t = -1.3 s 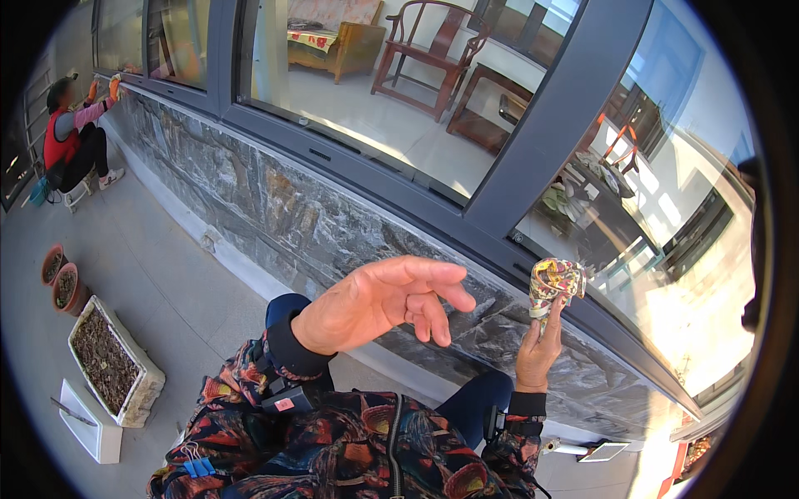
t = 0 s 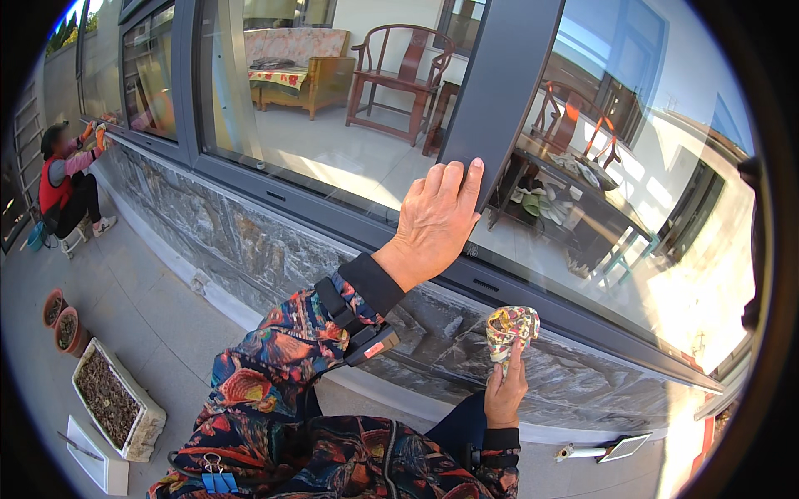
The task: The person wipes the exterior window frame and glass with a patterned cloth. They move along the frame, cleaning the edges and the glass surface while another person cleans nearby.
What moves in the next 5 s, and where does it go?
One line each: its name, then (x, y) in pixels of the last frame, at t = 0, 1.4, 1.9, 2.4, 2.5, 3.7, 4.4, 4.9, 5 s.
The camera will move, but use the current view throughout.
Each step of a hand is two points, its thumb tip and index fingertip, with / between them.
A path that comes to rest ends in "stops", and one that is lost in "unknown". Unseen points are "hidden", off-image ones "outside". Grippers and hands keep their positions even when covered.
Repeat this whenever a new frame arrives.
yellow patterned cloth: (511, 331) (504, 322) (466, 208) (440, 220) (451, 184) (460, 226) (470, 190) outside outside
left hand: (470, 219)/(478, 163) (467, 217)/(479, 168) (390, 332)/(400, 307) (339, 376)/(338, 366) (339, 379)/(336, 369) (340, 379)/(336, 369) (341, 377)/(337, 367) stops
right hand: (498, 366)/(519, 339) (493, 361)/(513, 333) (485, 266)/(483, 224) (472, 255)/(456, 216) (487, 231)/(468, 192) (497, 267)/(475, 229) (511, 234)/(489, 193) (572, 39)/outside (575, 19)/outside

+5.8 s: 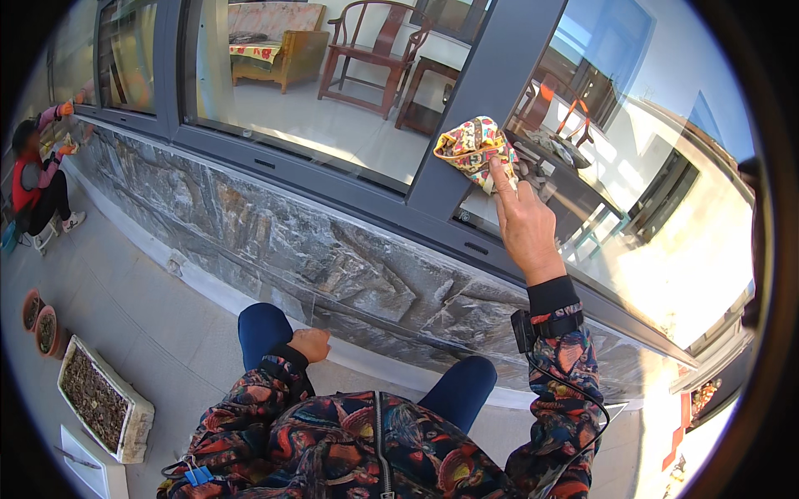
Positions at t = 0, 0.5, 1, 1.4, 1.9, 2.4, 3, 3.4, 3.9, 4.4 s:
yellow patterned cloth: (476, 148) (458, 231) (496, 107) (449, 208) (463, 228) (419, 223) (315, 181) (296, 216) (320, 224) (318, 215)
left hand: (328, 349)/(324, 339) (327, 350)/(322, 339) (327, 351)/(322, 339) (326, 349)/(322, 337) (324, 345)/(324, 342) (334, 350)/(336, 344) (336, 346)/(338, 338) (301, 267)/(315, 252) (328, 265)/(337, 249) (309, 257)/(296, 219)
right hand: (501, 198)/(492, 159) (493, 266)/(471, 234) (525, 161)/(517, 120) (480, 245)/(463, 212) (487, 269)/(475, 236) (460, 258)/(432, 228) (357, 215)/(328, 187) (313, 260)/(314, 218) (334, 289)/(331, 241) (484, 261)/(496, 228)

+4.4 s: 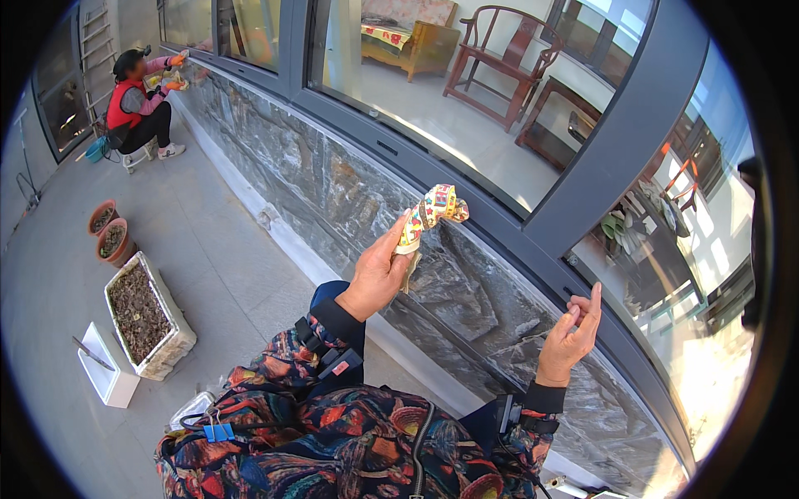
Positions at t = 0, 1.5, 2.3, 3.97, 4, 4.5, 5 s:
yellow patterned cloth: (429, 215) (331, 127) (296, 97) (445, 167) (454, 172) (380, 121) (315, 83)
left hand: (409, 253)/(406, 212) (327, 155)/(321, 130) (297, 105)/(296, 101) (447, 195)/(427, 161) (456, 204)/(436, 167) (383, 144)/(368, 120) (319, 91)/(315, 85)
right hand: (575, 310)/(597, 281) (583, 315)/(593, 295) (580, 305)/(587, 293) (571, 309)/(584, 289) (571, 309)/(583, 289) (574, 314)/(585, 293) (575, 315)/(586, 296)

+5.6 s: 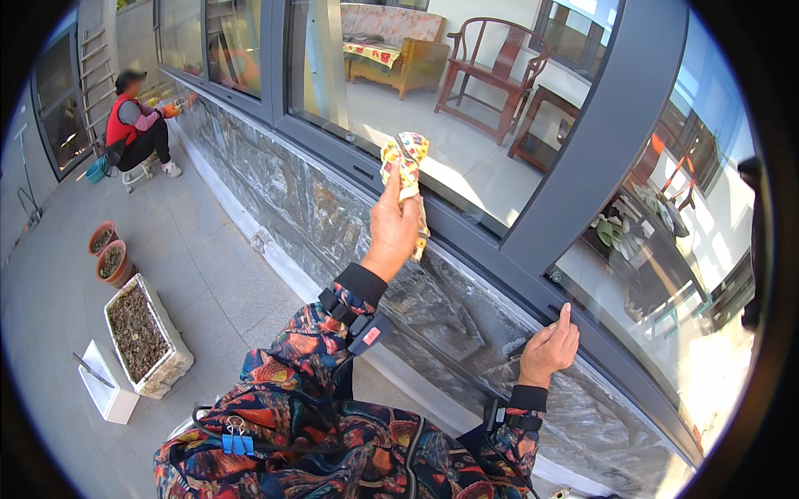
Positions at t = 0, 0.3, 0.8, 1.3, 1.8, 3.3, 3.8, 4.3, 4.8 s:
yellow patterned cloth: (403, 165) (464, 222) (464, 229) (513, 138) outside outside outside outside outside
left hand: (411, 198)/(392, 164) (452, 265)/(457, 225) (441, 268)/(461, 233) (483, 182)/(510, 136) (558, 19)/outside outside outside outside outside
right hand: (558, 323)/(570, 302) (553, 323)/(567, 301) (548, 323)/(560, 302) (546, 323)/(557, 302) (546, 324)/(557, 302) (551, 326)/(563, 305) (561, 332)/(573, 312) (568, 337)/(579, 319) (568, 338)/(582, 322)

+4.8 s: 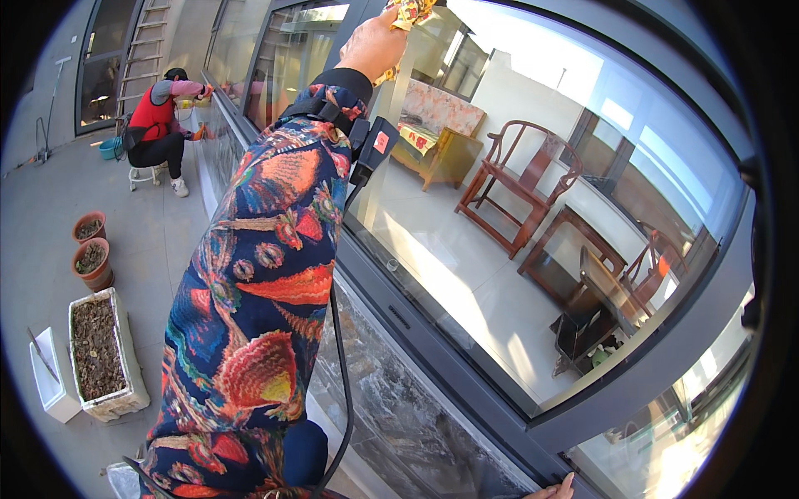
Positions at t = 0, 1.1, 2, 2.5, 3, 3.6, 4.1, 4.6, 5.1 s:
yellow patterned cloth: (409, 12) (357, 230) (507, 174) (524, 147) (446, 288) (406, 198) (422, 268) (336, 177) (363, 214)
left hand: (401, 30)/(397, 11) (356, 258)/(346, 231) (474, 213)/(494, 163) (493, 194)/(510, 141) (419, 322)/(439, 283) (411, 233)/(400, 201) (420, 298)/(412, 262) (341, 190)/(337, 179) (373, 233)/(359, 216)
right hand: (557, 486)/(573, 472) (548, 474)/(564, 459) stops

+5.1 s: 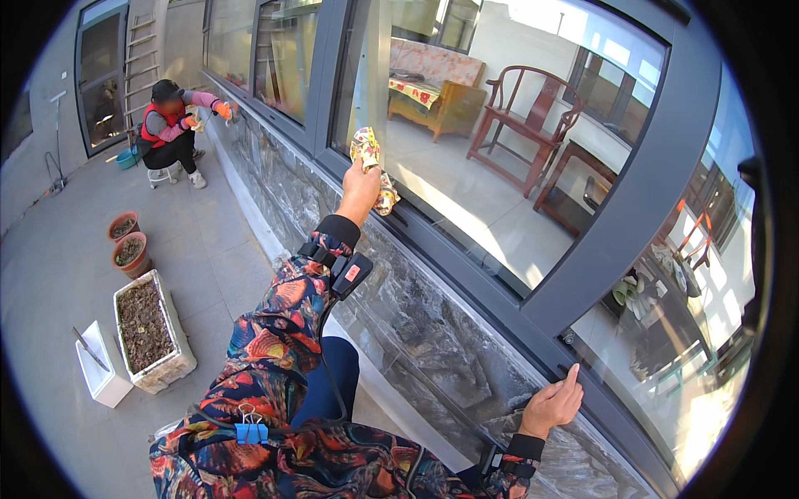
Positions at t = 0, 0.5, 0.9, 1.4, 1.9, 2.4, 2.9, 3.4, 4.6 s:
yellow patterned cloth: (367, 155) (494, 270) (491, 238) (549, 54) (617, 47) (529, 242) (504, 186) (548, 11) (483, 33)
left hand: (377, 168)/(365, 158) (492, 305)/(482, 263) (470, 276)/(483, 233) (535, 92)/(538, 51) (608, 87)/(610, 45) (500, 278)/(531, 239) (480, 222)/(499, 183) (541, 37)/(538, 7) (474, 64)/(471, 31)

